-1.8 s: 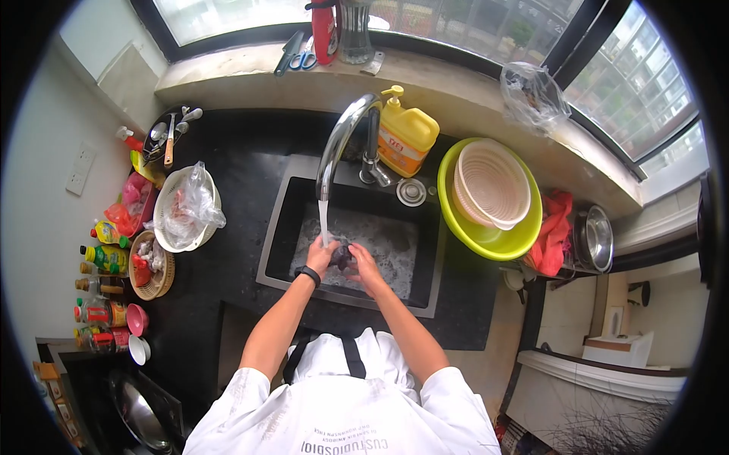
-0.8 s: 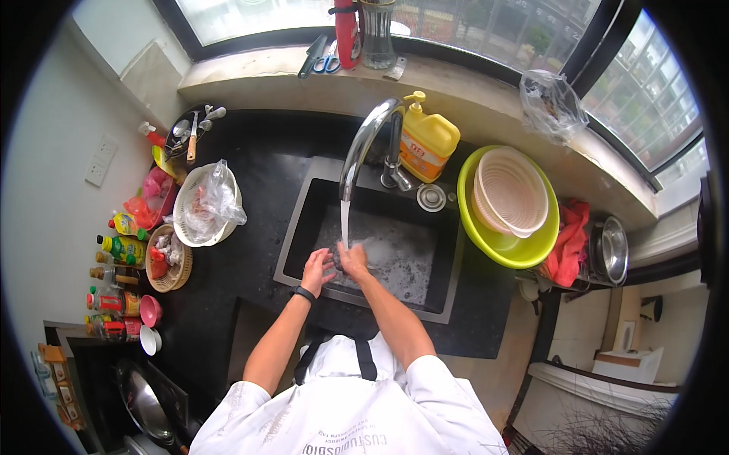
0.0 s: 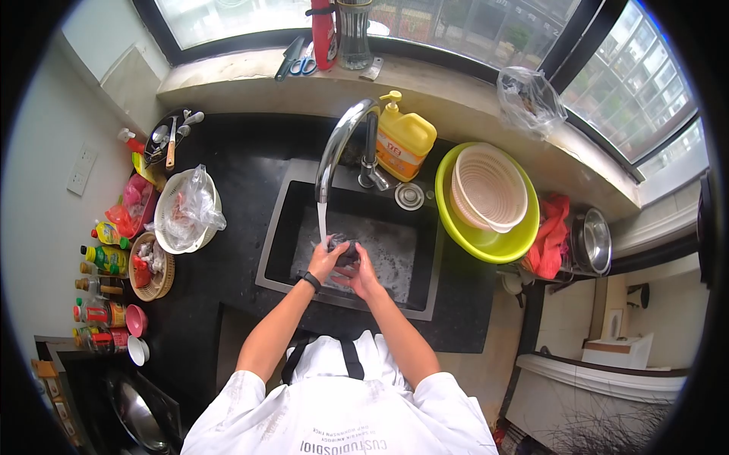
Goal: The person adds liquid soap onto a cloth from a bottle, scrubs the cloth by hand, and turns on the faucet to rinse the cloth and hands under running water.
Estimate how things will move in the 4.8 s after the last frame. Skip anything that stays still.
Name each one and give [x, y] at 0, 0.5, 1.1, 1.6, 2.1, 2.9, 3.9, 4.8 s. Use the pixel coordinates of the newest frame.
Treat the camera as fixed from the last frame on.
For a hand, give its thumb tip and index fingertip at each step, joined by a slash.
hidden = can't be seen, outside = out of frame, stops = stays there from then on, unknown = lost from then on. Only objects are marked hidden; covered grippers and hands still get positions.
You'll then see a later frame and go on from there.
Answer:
dark gray cloth: [344, 251] [321, 261] [314, 260] [341, 257] [319, 256] [331, 259] [324, 253] [339, 260]
left hand: [344, 244]/[342, 238] [289, 252]/[291, 248] [303, 242]/[316, 242] [340, 243]/[337, 238] [292, 243]/[297, 240] [324, 243]/[324, 243] [304, 252]/[309, 251] [311, 243]/[316, 242]
right hand: [357, 246]/[347, 249] [317, 246]/[318, 248] [319, 243]/[317, 240] [349, 246]/[337, 248] [313, 250]/[321, 243] [338, 258]/[342, 245] [315, 251]/[322, 244] [331, 252]/[332, 250]

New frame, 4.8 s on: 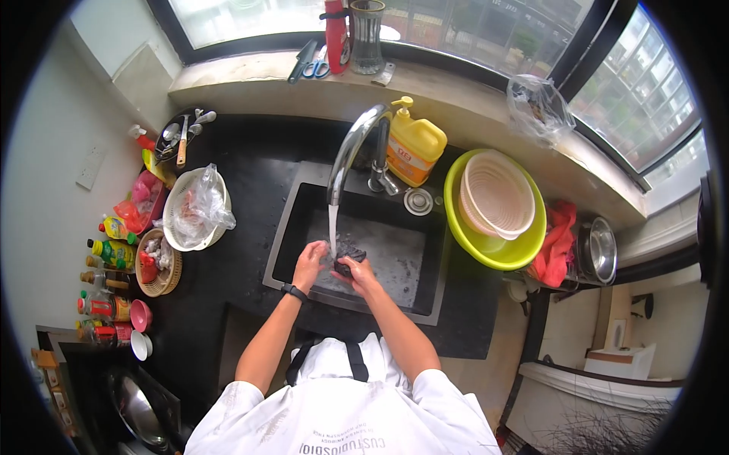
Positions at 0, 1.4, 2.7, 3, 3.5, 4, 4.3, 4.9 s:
dark gray cloth: [347, 263] [349, 268] [337, 268] [349, 263] [335, 259] [331, 264] [355, 260] [332, 268]
left hand: [320, 245]/[325, 244] [344, 250]/[344, 248] [331, 248]/[332, 248] [340, 250]/[341, 245] [305, 258]/[308, 257] [323, 248]/[332, 250] [347, 246]/[351, 244] [293, 262]/[300, 263]
right hand: [339, 255]/[340, 252] [353, 256]/[348, 252] [348, 262]/[348, 252] [352, 252]/[350, 245] [325, 258]/[337, 246] [331, 258]/[337, 247] [368, 252]/[366, 249] [329, 238]/[331, 250]

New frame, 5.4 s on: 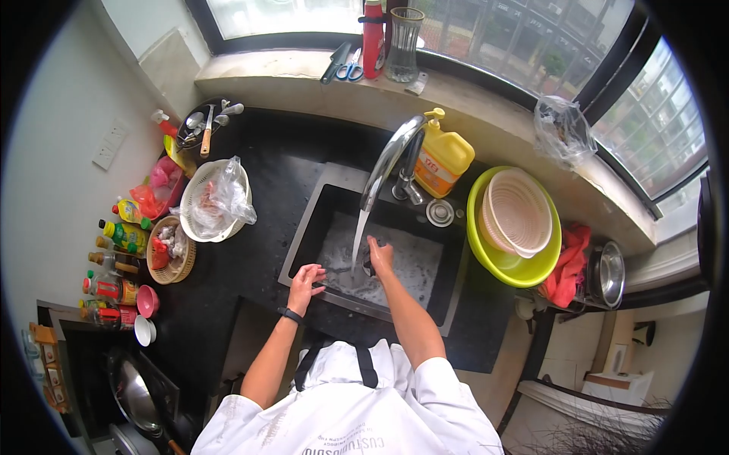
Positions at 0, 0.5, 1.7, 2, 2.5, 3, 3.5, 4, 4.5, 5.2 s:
dark gray cloth: [370, 264] [348, 272] [380, 257] [385, 257] [343, 266] [364, 265] [354, 265] [367, 264] [356, 267] [406, 267]
left hand: [314, 267]/[319, 267] [340, 253]/[350, 256] [314, 265]/[320, 266] [326, 263]/[332, 264] [335, 247]/[343, 251] [360, 246]/[361, 249] [350, 250]/[355, 249] [370, 249]/[363, 246] [331, 244]/[340, 248] [327, 262]/[332, 264]
right hand: [368, 236]/[373, 247] [380, 246]/[365, 246] [377, 237]/[375, 242] [386, 238]/[386, 245] [347, 256]/[348, 248] [371, 243]/[354, 246] [362, 253]/[359, 257] [377, 251]/[360, 253] [356, 259]/[368, 251] [405, 255]/[407, 255]

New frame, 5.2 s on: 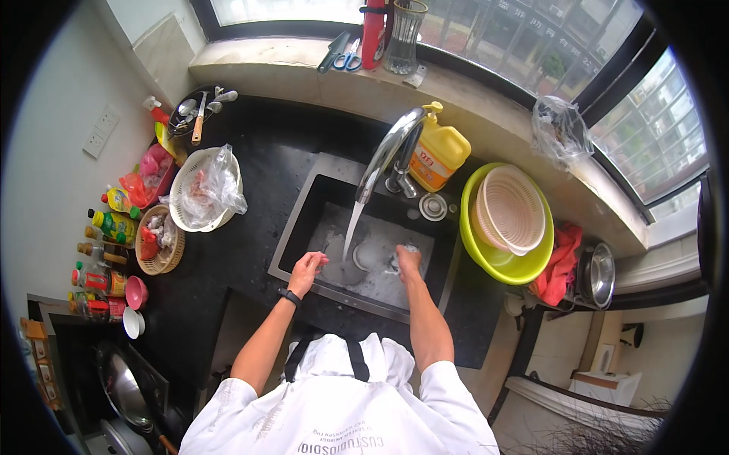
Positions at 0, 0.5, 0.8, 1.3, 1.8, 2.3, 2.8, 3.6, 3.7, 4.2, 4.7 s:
dark gray cloth: [398, 260] [341, 257] [343, 254] [352, 264] [363, 252] [351, 254] [347, 256] [386, 254] [384, 248] [372, 263] [333, 249]
left hand: [318, 254]/[324, 256] [332, 244]/[339, 244] [340, 244]/[337, 241] [323, 249]/[318, 243] [331, 257]/[331, 251] [342, 242]/[344, 240] [353, 248]/[347, 243] [399, 248]/[399, 241] [393, 237]/[384, 232] [373, 254]/[379, 256] [330, 236]/[336, 236]
right hand: [397, 248]/[398, 248] [353, 236]/[345, 239] [365, 240]/[354, 247] [354, 240]/[352, 246] [356, 235]/[363, 239] [369, 236]/[359, 233] [356, 239]/[341, 242] [392, 241]/[374, 244] [390, 241]/[379, 244] [374, 256]/[380, 257] [335, 246]/[341, 241]

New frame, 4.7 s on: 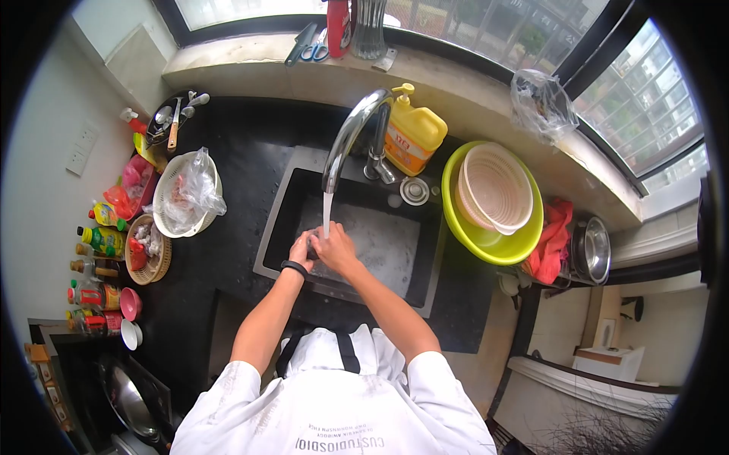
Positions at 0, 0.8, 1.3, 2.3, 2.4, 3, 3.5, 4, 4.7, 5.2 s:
dark gray cloth: [314, 242] [375, 239] [380, 233] [327, 243] [324, 243] [338, 251] [366, 248] [327, 252] [321, 239] [357, 248]
left hand: [311, 229]/[317, 229] [367, 219]/[357, 219] [381, 215]/[379, 215] [328, 230]/[335, 229] [323, 227]/[331, 227] [329, 231]/[336, 228] [308, 247]/[312, 247] [302, 249]/[306, 249] [295, 253]/[300, 253] [302, 254]/[307, 253]
right hand: [315, 238]/[321, 233] [379, 227]/[384, 233] [386, 223]/[391, 222] [323, 236]/[329, 228] [318, 237]/[324, 229] [340, 235]/[341, 233] [363, 233]/[365, 237] [320, 248]/[324, 241] [317, 239]/[323, 231] [351, 241]/[354, 235]

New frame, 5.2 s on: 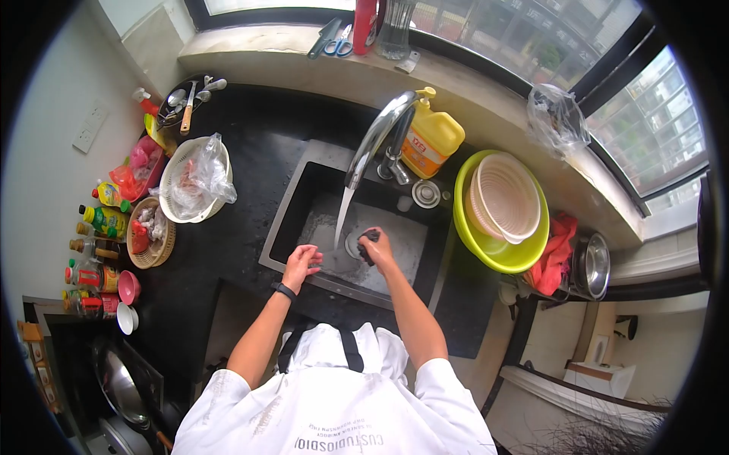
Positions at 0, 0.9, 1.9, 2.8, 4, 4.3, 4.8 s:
dark gray cloth: [367, 247] [374, 221] [329, 241] [338, 251] [394, 200] [338, 236] [329, 243]
right hand: [361, 239]/[365, 233] [365, 213]/[372, 207] [320, 242]/[326, 233] [329, 242]/[335, 234] [383, 199]/[386, 199] [334, 237]/[338, 227] [323, 247]/[329, 236]

